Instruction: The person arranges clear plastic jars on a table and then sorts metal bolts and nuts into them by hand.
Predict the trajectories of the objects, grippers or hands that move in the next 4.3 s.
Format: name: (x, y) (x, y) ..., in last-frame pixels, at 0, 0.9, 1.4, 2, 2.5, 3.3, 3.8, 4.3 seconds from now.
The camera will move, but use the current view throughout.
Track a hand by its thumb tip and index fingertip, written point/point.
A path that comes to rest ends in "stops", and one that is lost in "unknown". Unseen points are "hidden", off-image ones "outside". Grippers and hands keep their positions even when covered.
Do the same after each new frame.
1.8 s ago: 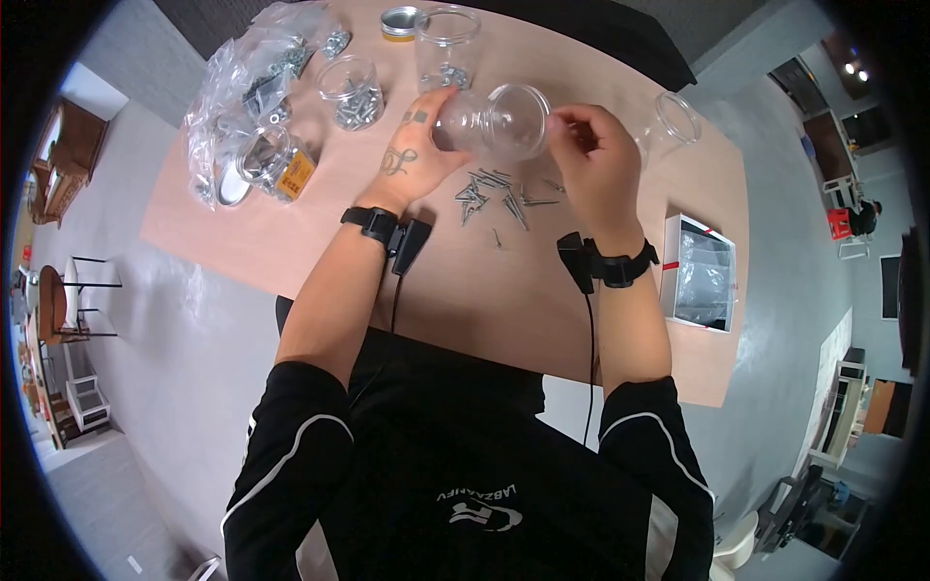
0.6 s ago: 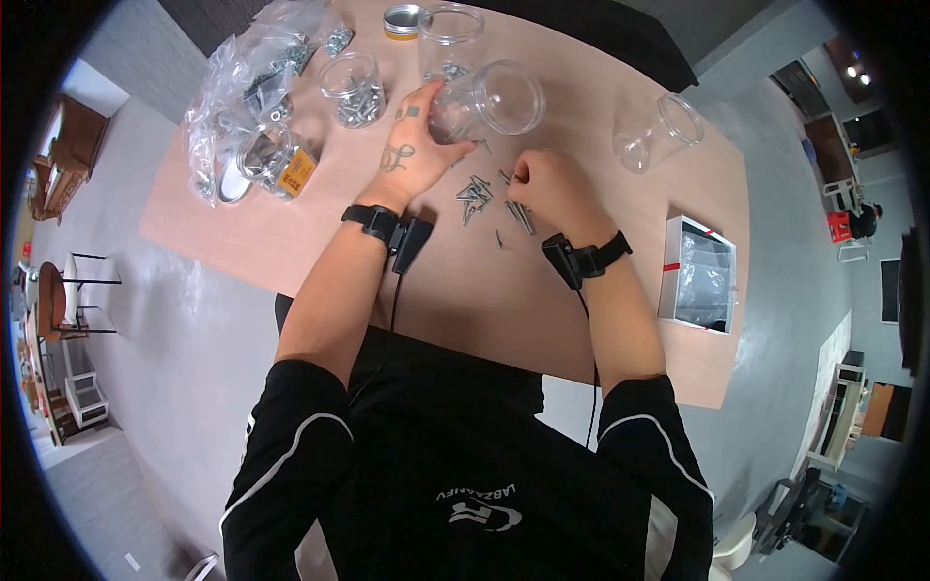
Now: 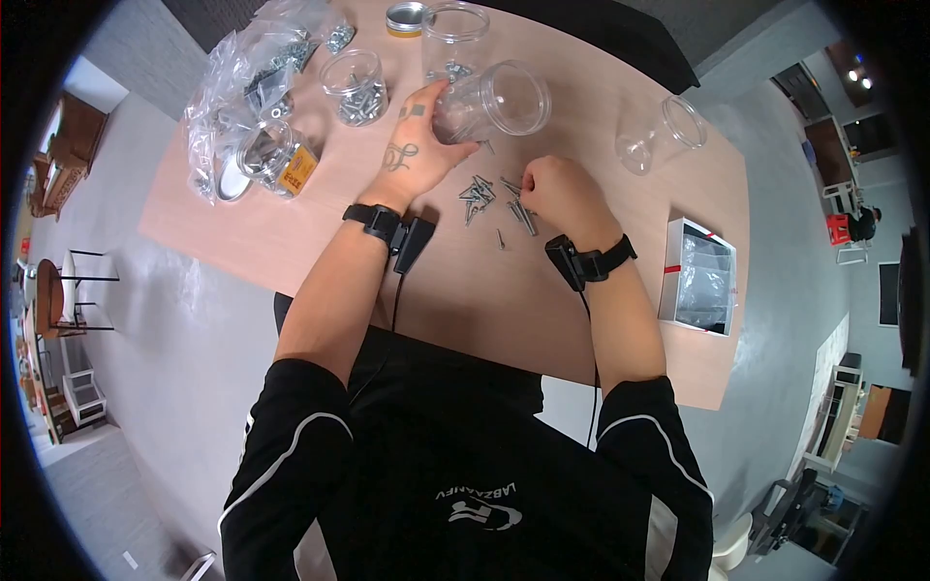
clear plastic jar: (491, 103) (498, 118) stops
right hand: (528, 193)/(532, 191) (553, 166)/(563, 160) (533, 231)/(537, 218) (546, 222)/(552, 208) (559, 140)/(563, 127) (549, 200)/(542, 182) (544, 202)/(543, 195) (545, 207)/(539, 195)

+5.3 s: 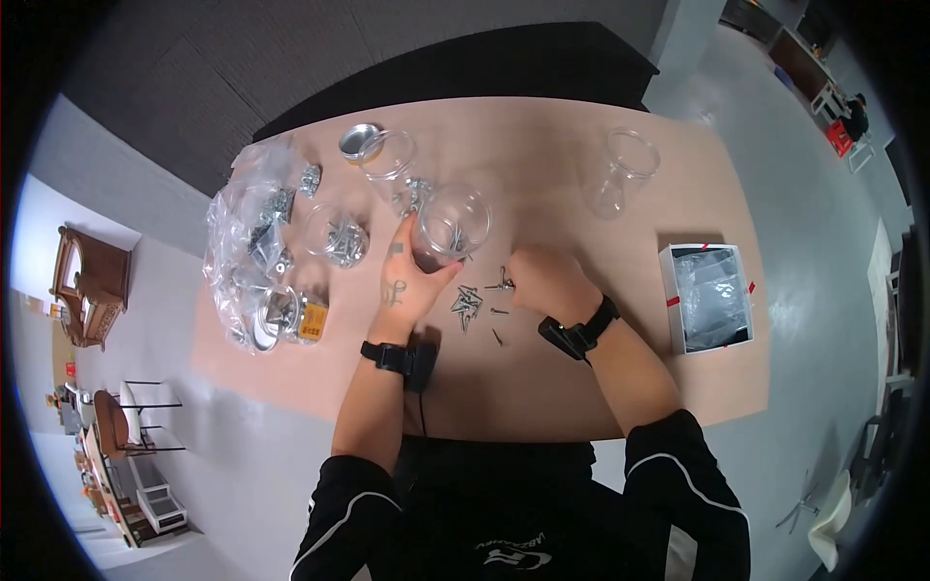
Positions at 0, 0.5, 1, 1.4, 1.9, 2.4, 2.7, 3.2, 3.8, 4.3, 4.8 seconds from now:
clear plastic jar: (452, 228) (453, 241) (465, 230) (477, 188) (489, 203) (489, 197) (489, 197) (489, 196) (491, 193) (482, 183) (469, 176)
pile of metal screws: (466, 304) (466, 304) (466, 304) (466, 304) (466, 304) (466, 304) (456, 308) (478, 296) (502, 283) stops
left hand: (457, 266)/(413, 213) (453, 270)/(417, 221) (461, 259)/(425, 213) (482, 218)/(447, 165) (480, 225)/(450, 173) (475, 228)/(455, 174) (475, 231)/(456, 174) (475, 230)/(457, 171) (475, 229)/(456, 171) (477, 228)/(452, 169) (476, 228)/(449, 169)
right hand: (524, 289)/(524, 283) (524, 290)/(524, 286) (526, 285)/(531, 277) (545, 226)/(548, 222) (518, 189)/(520, 181) (486, 290)/(480, 269) (471, 308)/(458, 288) (481, 276)/(482, 280) (532, 246)/(530, 238) (562, 231)/(565, 234) (559, 259)/(563, 249)

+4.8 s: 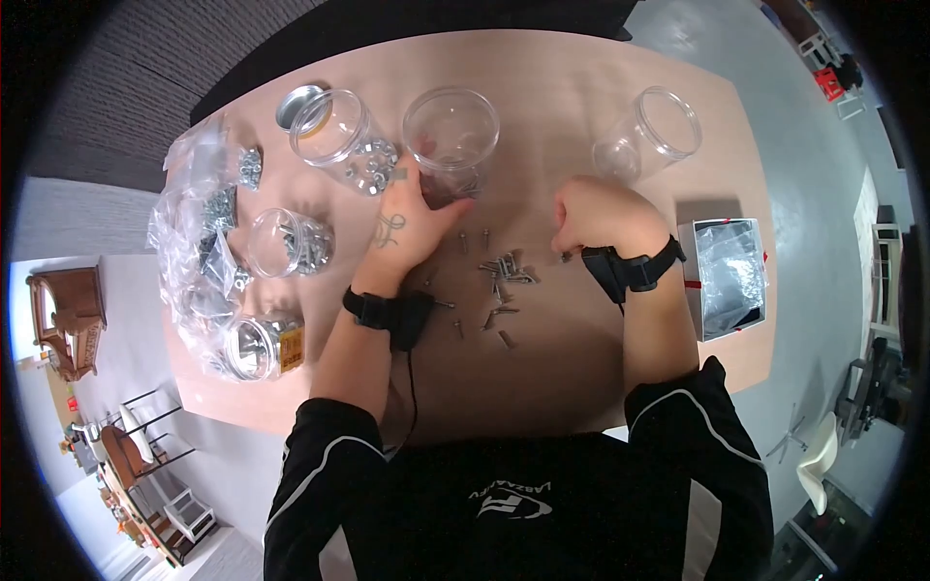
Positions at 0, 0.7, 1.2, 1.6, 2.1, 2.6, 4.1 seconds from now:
clear plastic jar: (450, 142) (432, 121) (414, 107) stops
clear plastic jar: (648, 138) (637, 137) (575, 136) (451, 180) (438, 183) (439, 178) (402, 144)
pile of metal screws: (504, 272) (504, 272) (504, 272) (504, 272) (504, 272) (505, 272) (469, 195)
left hand: (465, 207)/(423, 134) (437, 181)/(398, 132) (442, 218)/(404, 132) (439, 250)/(408, 134) (426, 243)/(407, 137) (422, 241)/(400, 133) (427, 164)/(344, 110)
right hand: (571, 243)/(576, 229) (629, 143)/(658, 113) (595, 183)/(611, 179) (518, 227)/(509, 194) (543, 227)/(555, 195) (526, 373)/(523, 275) (464, 168)/(464, 162)

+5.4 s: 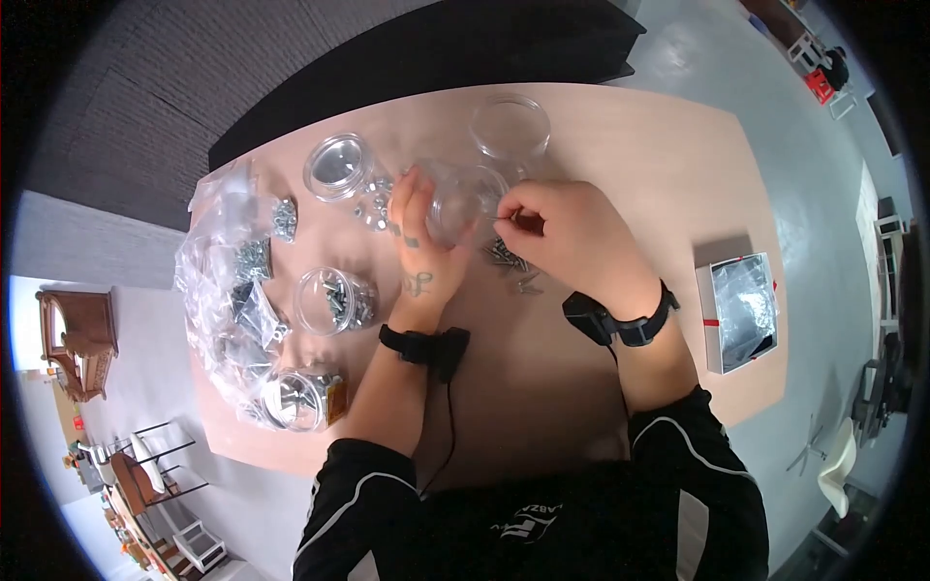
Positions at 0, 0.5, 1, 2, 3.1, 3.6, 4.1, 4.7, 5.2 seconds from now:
left hand: (468, 222)/(426, 179) (470, 223)/(410, 179) (470, 226)/(427, 184) (472, 222)/(407, 178) (475, 226)/(440, 184) (479, 227)/(451, 186) (480, 228)/(449, 184) (476, 226)/(430, 181) (472, 224)/(423, 178)
right hand: (504, 228)/(510, 219) (546, 251)/(557, 238) (517, 250)/(520, 233) (516, 247)/(514, 232) (499, 212)/(497, 201) (500, 228)/(494, 212) (498, 228)/(492, 206) (510, 208)/(528, 204) (508, 218)/(536, 220)

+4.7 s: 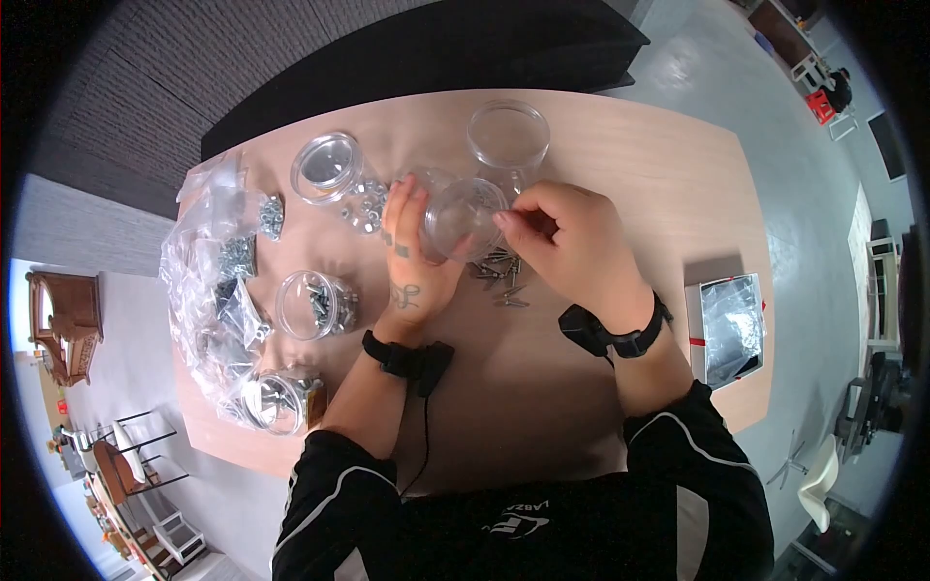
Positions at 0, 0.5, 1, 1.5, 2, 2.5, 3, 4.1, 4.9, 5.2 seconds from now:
right hand: (501, 222)/(520, 219) (498, 231)/(527, 233) (500, 265)/(500, 249) (503, 267)/(500, 257) (497, 270)/(502, 264) (504, 284)/(507, 276) (502, 235)/(506, 224) (528, 278)/(537, 264) (508, 282)/(509, 279) (500, 309)/(499, 299)

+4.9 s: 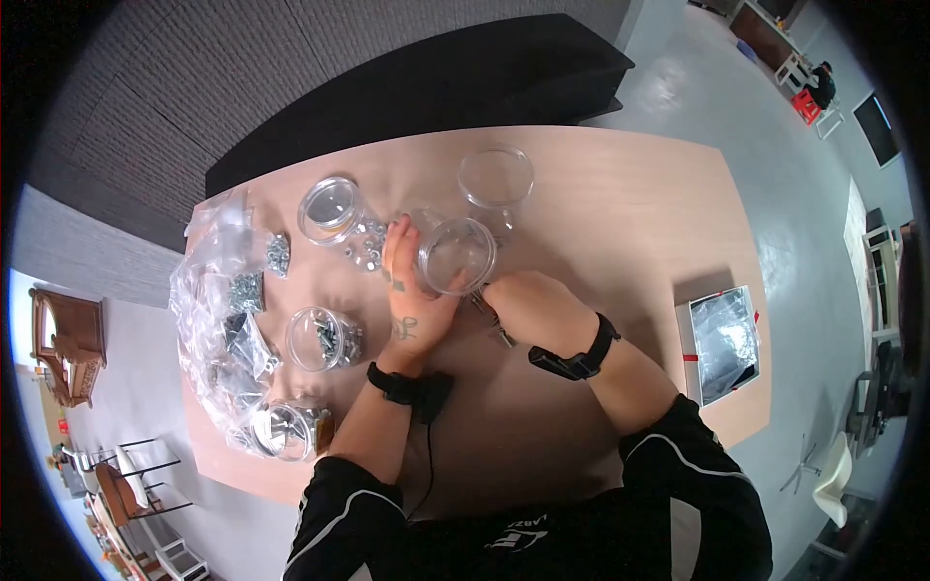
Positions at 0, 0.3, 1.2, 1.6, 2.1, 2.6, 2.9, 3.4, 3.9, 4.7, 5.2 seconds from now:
pile of metal screws: (485, 311) (482, 307) (474, 299) (479, 306) (485, 316) (494, 330) stops
right hand: (502, 313)/(504, 310) (494, 339)/(493, 329) (491, 364)/(483, 323) (486, 325)/(480, 321) (487, 311)/(485, 310) (479, 279)/(487, 270) (511, 322)/(522, 290) (487, 319)/(487, 316) (497, 309)/(499, 307) (486, 279)/(489, 269) (514, 284)/(529, 270)

